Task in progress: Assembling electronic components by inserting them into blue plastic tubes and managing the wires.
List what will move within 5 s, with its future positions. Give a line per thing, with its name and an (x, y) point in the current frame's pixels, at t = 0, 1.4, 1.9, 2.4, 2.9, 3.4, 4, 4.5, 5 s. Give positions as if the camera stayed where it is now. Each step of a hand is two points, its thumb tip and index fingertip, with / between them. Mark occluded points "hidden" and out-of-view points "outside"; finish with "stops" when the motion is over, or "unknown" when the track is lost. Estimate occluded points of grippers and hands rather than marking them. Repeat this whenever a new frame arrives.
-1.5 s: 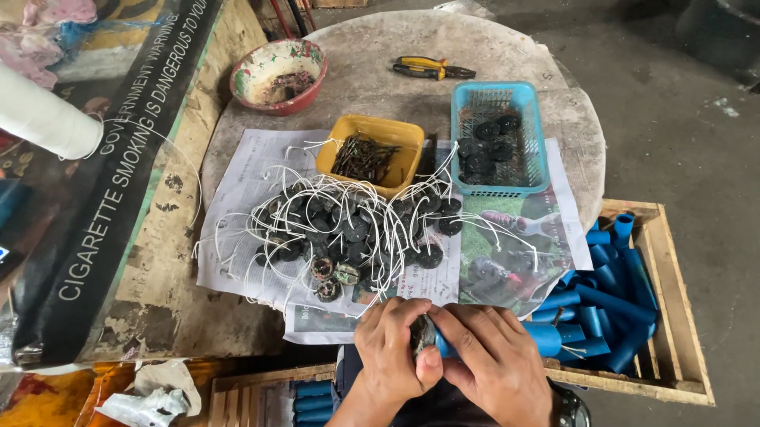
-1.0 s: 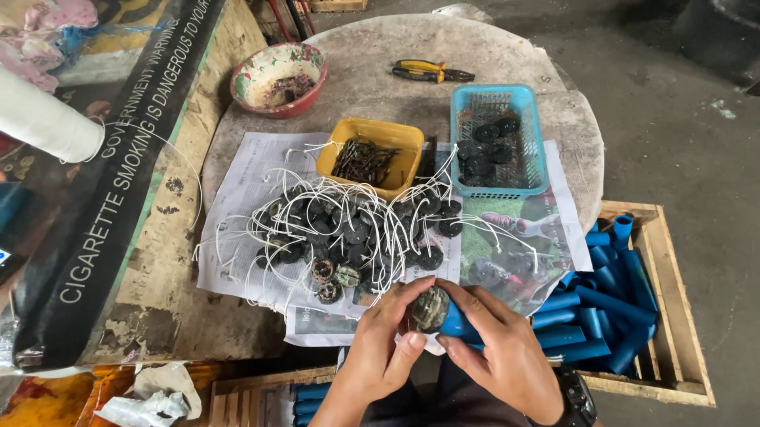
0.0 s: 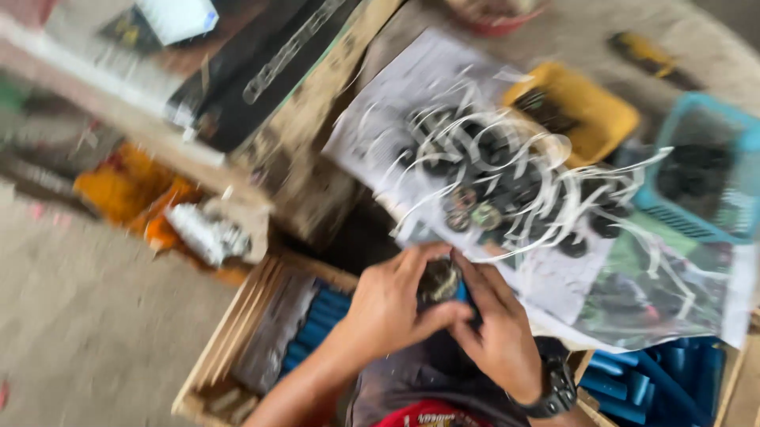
blue plastic tube: (451, 291) (319, 306) hidden hidden hidden hidden hidden hidden hidden
blue plastic tube: hidden hidden hidden hidden (609, 387) (631, 375) (678, 349) (636, 321) (643, 323)
left hand: (469, 314)/(446, 246) (309, 306)/(305, 299) (330, 323)/(328, 319) (350, 336)/(350, 333) (372, 308)/(364, 304) (361, 239)/(363, 239) (453, 178)/(450, 173) (473, 136)/(481, 138) (540, 120)/(550, 118)
right hand: (457, 312)/(459, 252) outside outside/(608, 423) (639, 366)/(639, 357) (617, 389)/(630, 391) unknown

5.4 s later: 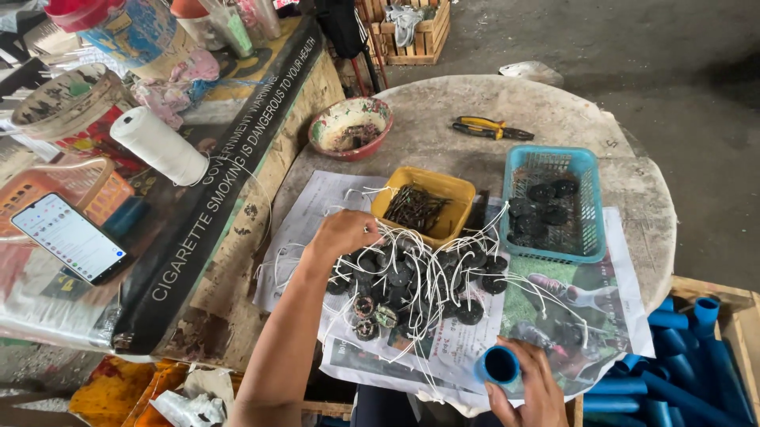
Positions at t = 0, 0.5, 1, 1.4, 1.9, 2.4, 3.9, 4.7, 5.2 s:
blue plastic tube: (496, 366) (501, 348) (487, 329) (488, 326) (491, 329) (489, 334) (488, 347) (497, 345) (509, 347)
black round cap with white string: hidden (354, 198) (339, 160) (349, 173) (447, 247) (519, 290) (506, 328) (515, 325) (532, 331)
loose white string loop: hidden hidden hidden hidden hidden hidden hidden (398, 234) (524, 207)
left hand: (377, 235)/(374, 238) (348, 197)/(344, 208) (334, 165)/(327, 158) (340, 169)/(341, 180) (428, 237)/(433, 245) (501, 278)/(504, 276) (449, 306)/(435, 299) (389, 227)/(389, 226) (520, 317)/(527, 270)
right hand: (488, 379)/(500, 340) (493, 366)/(509, 322) (483, 343)/(494, 303) (485, 338)/(496, 300) (483, 342)/(496, 301) (482, 350)/(493, 308) (495, 367)/(538, 313) (499, 362)/(546, 320) (508, 365)/(564, 325)

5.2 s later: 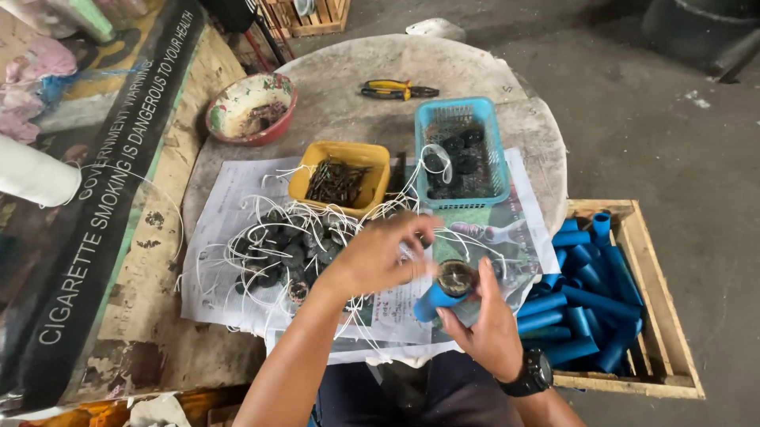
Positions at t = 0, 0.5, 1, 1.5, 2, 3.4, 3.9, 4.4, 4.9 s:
blue plastic tube: (438, 297) (427, 296) (490, 254) (467, 260) (427, 276) (411, 319) (416, 319) (417, 298) (424, 294)
black round cap with white string: (456, 276) (429, 282) (515, 230) (506, 231) hidden (394, 297) (398, 300) (391, 298) hidden
loose white string loop: (436, 161) (471, 163) stops
left hand: (436, 267)/(437, 221) (435, 307)/(427, 262) (401, 316)/(395, 290) (426, 305)/(421, 296) (394, 283)/(391, 283) (354, 168)/(347, 170) (339, 144)/(341, 148) (376, 253)/(377, 248) (403, 302)/(410, 297)
right hand: (441, 313)/(482, 264) (432, 312)/(437, 275) (517, 246)/(505, 235) (506, 255)/(509, 232) (457, 283)/(459, 266) (434, 334)/(434, 343) (444, 325)/(442, 341) (442, 288)/(443, 289) (435, 289)/(431, 288)

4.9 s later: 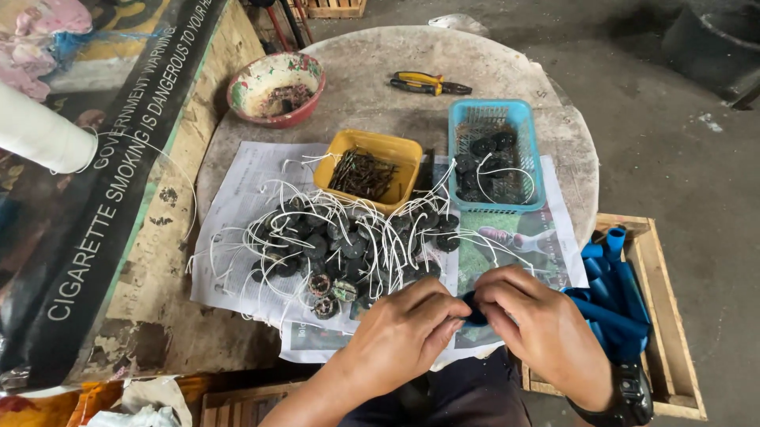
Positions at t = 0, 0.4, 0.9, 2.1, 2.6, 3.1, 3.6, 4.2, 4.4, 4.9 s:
blue plastic tube: (471, 308) (461, 311) (461, 310) (464, 306) (468, 305) (454, 313) (451, 317) (437, 309) (438, 306) (445, 308)
left hand: (455, 317)/(463, 313) (450, 313)/(438, 311) (454, 312)/(441, 308) (452, 303)/(437, 306) (454, 295)/(439, 302) (439, 282)/(427, 305) (440, 283)/(428, 300) (429, 257)/(425, 298) (427, 254)/(423, 295) (434, 255)/(424, 297)
right hand: (485, 305)/(480, 304) (474, 308)/(475, 307) (474, 305)/(476, 306) (478, 301)/(476, 304) (482, 300)/(479, 303) (467, 311)/(466, 319) (463, 308)/(463, 316) (454, 299)/(453, 307) (443, 318)/(455, 304) (441, 333)/(447, 290)

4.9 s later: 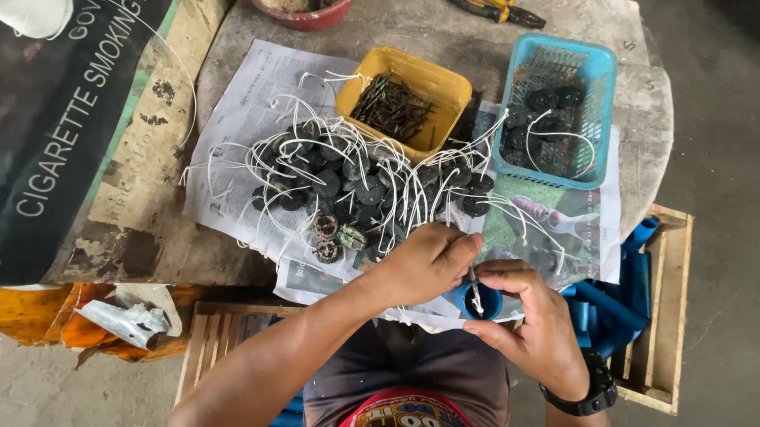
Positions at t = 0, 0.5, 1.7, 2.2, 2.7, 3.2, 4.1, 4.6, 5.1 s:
blue plastic tube: (477, 299) (475, 300) (484, 295) (489, 300) (475, 315) (503, 288) (485, 331) (484, 327) (500, 325)
metal nail: (474, 285) (475, 285) (473, 275) (480, 282) (478, 299) (477, 277) (494, 340) hidden hidden
left hand: (480, 238)/(455, 281) (491, 242)/(456, 275) (488, 240)/(452, 266) (498, 247)/(458, 277) (495, 259)/(460, 279) (461, 274)/(444, 314) (486, 347)/(479, 296) (471, 311)/(485, 288) (479, 337)/(472, 315)
right hand: (467, 325)/(485, 279) (463, 328)/(487, 280) (468, 308)/(479, 273) (471, 317)/(479, 281) (439, 325)/(459, 295) (501, 306)/(499, 253) (472, 343)/(451, 296) (459, 326)/(460, 304) (487, 338)/(473, 309)

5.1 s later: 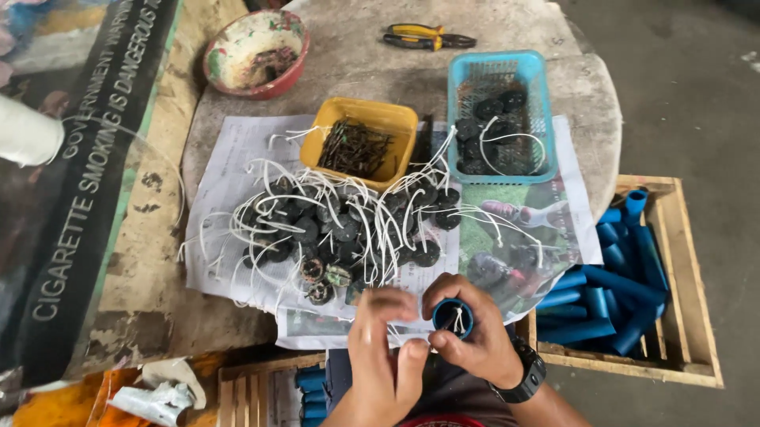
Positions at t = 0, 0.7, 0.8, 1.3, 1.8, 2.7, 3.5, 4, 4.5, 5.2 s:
blue plastic tube: (452, 319) (452, 302) (455, 302) (476, 303) (441, 309) (442, 303) (434, 282) (434, 273) (429, 266) (428, 268)
black round cap with white string: hidden (424, 306) (423, 307) (428, 306) (421, 310) (414, 311) (403, 285) (406, 276) (403, 268) (403, 270)
metal nail: hidden (456, 323) (469, 318) (520, 321) (523, 330) (509, 289) (503, 283) (505, 273) (492, 267) (493, 267)
left hand: (420, 333)/(418, 315) (446, 339)/(455, 354) (457, 336)/(466, 352) (513, 334)/(506, 341) (520, 350)/(518, 276) (504, 344)/(515, 332) (486, 321)/(504, 309) (491, 296)/(502, 294) (462, 283)/(485, 284) (460, 285)/(485, 283)
right hand: (437, 333)/(432, 310) (466, 314)/(492, 285) (486, 309)/(501, 288) (548, 305)/(549, 311) (548, 303)/(539, 301) (529, 284)/(533, 298) (525, 268)/(514, 280) (529, 265)/(517, 273) (526, 267)/(512, 275) (526, 266)/(518, 280)

